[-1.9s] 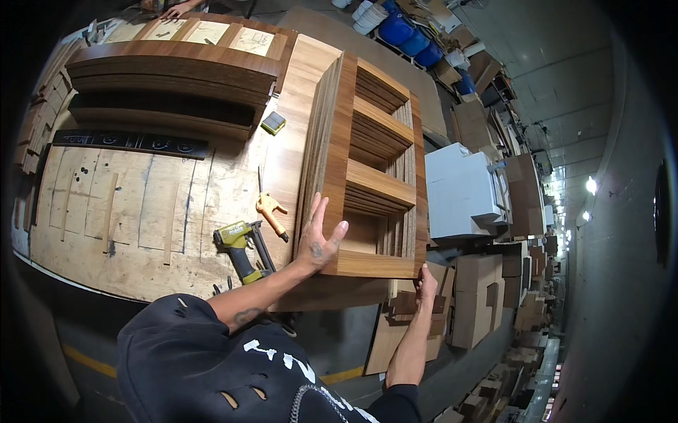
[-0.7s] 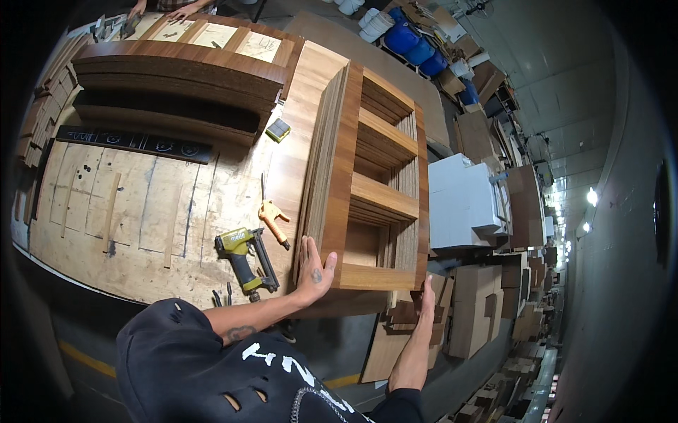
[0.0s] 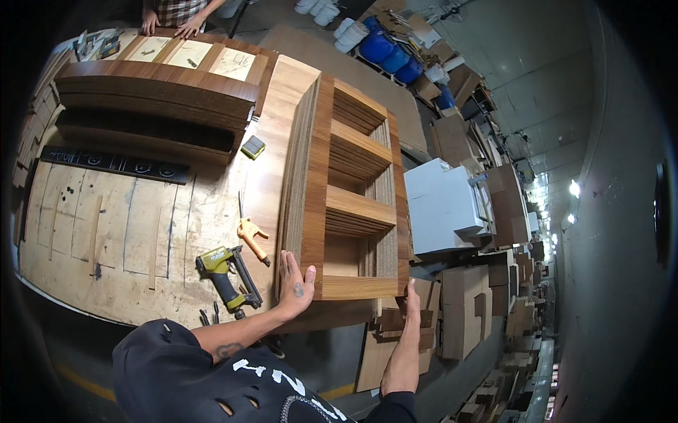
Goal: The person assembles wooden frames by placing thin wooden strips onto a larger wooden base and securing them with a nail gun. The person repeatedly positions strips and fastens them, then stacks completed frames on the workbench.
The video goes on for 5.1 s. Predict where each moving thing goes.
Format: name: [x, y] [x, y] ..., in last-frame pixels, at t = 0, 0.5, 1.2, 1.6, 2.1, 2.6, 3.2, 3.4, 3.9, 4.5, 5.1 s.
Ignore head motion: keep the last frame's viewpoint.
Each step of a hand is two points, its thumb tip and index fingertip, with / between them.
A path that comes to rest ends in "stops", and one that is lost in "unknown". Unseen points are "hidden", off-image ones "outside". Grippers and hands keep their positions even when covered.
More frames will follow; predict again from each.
assembled wooden ladder frame: [360, 185] [371, 198] [366, 176] stops
long dark wooden rail: hidden hidden hidden hidden hidden [112, 135] [78, 183] [84, 176] [83, 173] [92, 169] [89, 168]
left hand: [313, 267]/[289, 252] [307, 281]/[289, 267] [182, 374]/[178, 361] [118, 343]/[117, 328] [33, 244]/[35, 241] [44, 262]/[44, 255] [41, 255]/[41, 249] [37, 252]/[38, 247] [34, 237]/[36, 230] unknown
right hand: [412, 279]/[403, 282] [404, 317]/[392, 316] [200, 398]/[193, 405] [214, 381]/[209, 384] [134, 221]/[149, 211] [124, 151]/[132, 134] [99, 200]/[98, 174] [100, 191]/[101, 165] [88, 191]/[90, 178] [112, 187]/[113, 166] [101, 188]/[100, 173]

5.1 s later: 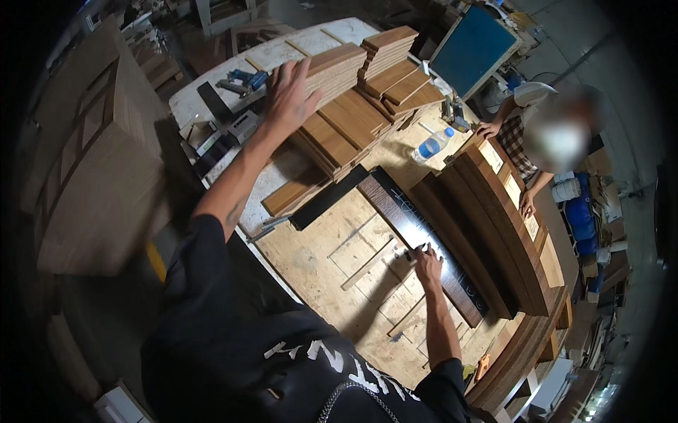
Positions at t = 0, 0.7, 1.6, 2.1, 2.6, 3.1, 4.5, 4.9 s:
short wooden strip: hidden [326, 91] [338, 211] [332, 219] stops
short wooden strip: hidden hidden [286, 237] [355, 270] [378, 270] stops
short wooden strip: hidden hidden [278, 235] [311, 255] [345, 244] [426, 321] [417, 315] [417, 314]
short wooden strip: hidden hidden hidden hidden hidden [313, 77] [440, 346] [444, 343]
left hand: [318, 91]/[307, 56] [325, 103]/[313, 88] [285, 246]/[275, 236] [319, 264]/[314, 260] [339, 270]/[332, 244] [301, 108]/[285, 88] [399, 339]/[395, 323] [396, 350]/[390, 338]
right hand: [418, 262]/[422, 248] [368, 305]/[373, 298] [311, 230]/[329, 219] [346, 269]/[368, 257] [365, 265]/[381, 260] [412, 318]/[430, 319] [435, 345]/[448, 344] [436, 346]/[450, 341]

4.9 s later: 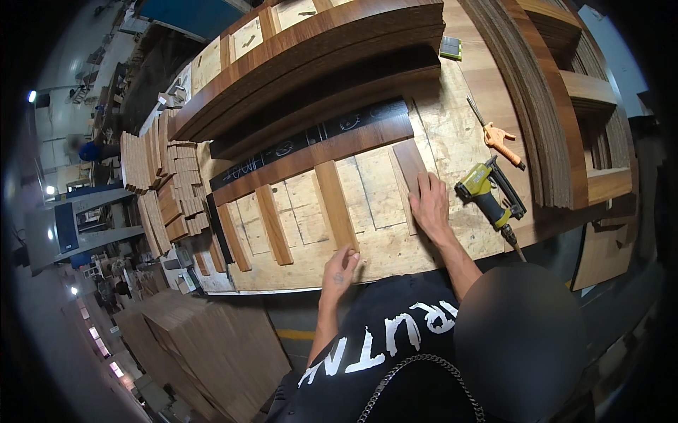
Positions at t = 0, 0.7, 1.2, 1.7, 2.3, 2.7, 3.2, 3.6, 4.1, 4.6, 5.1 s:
short wooden strip: [415, 184] [416, 183] [422, 188] [426, 187] [435, 184] [441, 181] [446, 175] [446, 172] [442, 179] [423, 178] [420, 180]
left hand: [357, 255]/[350, 247] [331, 224]/[328, 222] [351, 201]/[327, 186] [302, 209]/[279, 210] [250, 236]/[232, 241] [248, 234]/[232, 241] [245, 231]/[229, 255] [281, 225]/[260, 231] [292, 225]/[272, 227] [362, 216]/[331, 208] [359, 215]/[334, 203]
right hand: [411, 197]/[420, 174] [409, 193]/[419, 172] [406, 155]/[424, 139] [418, 137]/[422, 137] [424, 140]/[431, 129] [427, 133]/[435, 126] [428, 128]/[438, 123] [428, 126]/[434, 121] [425, 132]/[433, 125] [416, 190]/[432, 163] [413, 195]/[428, 169]

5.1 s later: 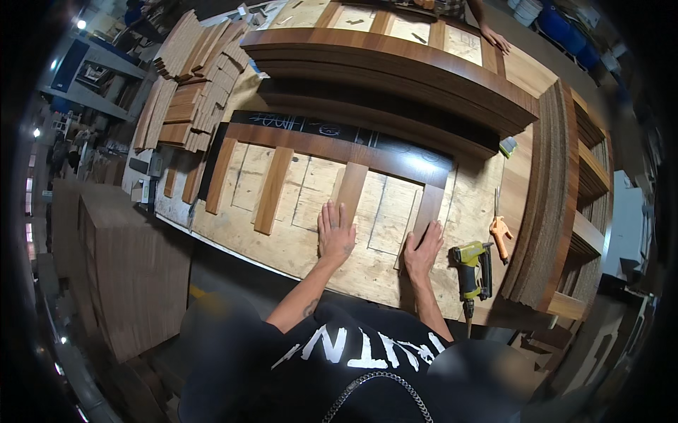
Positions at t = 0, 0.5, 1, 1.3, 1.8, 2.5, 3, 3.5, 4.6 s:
yellow-green pneumatic nail gun: [470, 270] [470, 270] [470, 270] [470, 270] [470, 270] [487, 245] [465, 198] [465, 198] [452, 194]
left hand: [355, 226]/[340, 203] [359, 217]/[346, 194] [430, 237]/[423, 207] [430, 222]/[419, 194] [433, 223]/[420, 195] [440, 223]/[426, 197] [435, 226]/[429, 201] [437, 226]/[430, 201] [435, 223]/[426, 193]
right hand: [411, 235]/[435, 222] [414, 231]/[435, 218] [438, 212]/[443, 201] [438, 206]/[438, 194] [439, 217]/[440, 204] [476, 246]/[480, 241] [460, 209]/[465, 208] [462, 210]/[467, 209] [455, 205]/[459, 200]

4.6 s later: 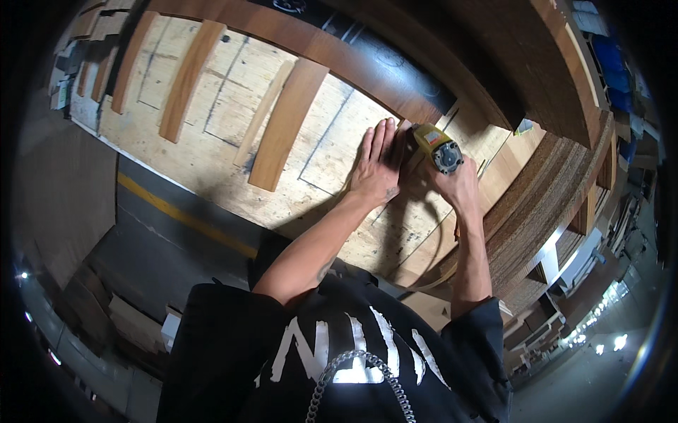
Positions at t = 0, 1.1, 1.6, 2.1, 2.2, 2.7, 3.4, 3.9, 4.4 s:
short wooden strip: [188, 80] [188, 80] [188, 80] [188, 80] [188, 80] [188, 80] [190, 74] [202, 80] [205, 79]
short wooden strip: [286, 124] [286, 111] [290, 119] [291, 118] [289, 116] [283, 121] [266, 130] stops
short wooden strip: [383, 169] [369, 175] stops
yellow-green pneumatic nail gun: [434, 148] [382, 101] [361, 76] [361, 83] [358, 80] [344, 73] [326, 94] [260, 32] [252, 34]
left hand: [395, 168]/[399, 127] [305, 119]/[277, 83] [316, 125]/[286, 87] [318, 131]/[289, 91] [315, 130]/[289, 89] [304, 125]/[291, 90] [215, 73]/[188, 57] [228, 87]/[202, 62] [227, 89]/[200, 63]
right hand: [431, 162]/[437, 156] [371, 126]/[378, 115] [350, 95]/[360, 83] [349, 97]/[362, 96] [345, 95]/[358, 93] [336, 92]/[349, 86] [325, 110]/[336, 102] [256, 54]/[271, 45] [242, 48]/[259, 39]

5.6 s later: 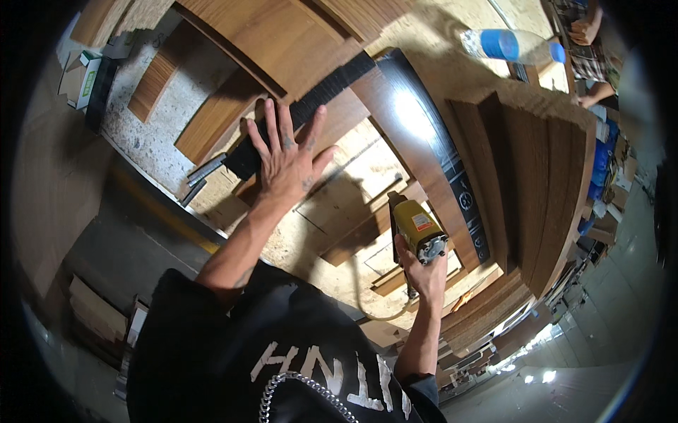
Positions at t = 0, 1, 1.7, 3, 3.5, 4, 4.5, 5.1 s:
short wooden strip: [312, 137] [316, 150] [309, 142] [289, 129] stops
yellow-green pneumatic nail gun: [417, 229] [389, 129] [417, 280] [435, 310] stops
long dark wooden rail: hidden hidden hidden [473, 187] [393, 231] [337, 258] [333, 251] [338, 250]
left hand: [332, 151]/[325, 108] [331, 160]/[325, 117] [330, 138]/[326, 98] [292, 266]/[280, 262] [327, 251]/[324, 221] [297, 232]/[266, 217] [254, 194]/[220, 178] [238, 166]/[213, 134]
right hand: [398, 238]/[406, 229] [369, 153]/[383, 139] [405, 283]/[409, 277] [492, 245]/[499, 243] [419, 300]/[438, 292] [387, 299]/[413, 297] [392, 295]/[412, 297] [410, 295]/[417, 289]

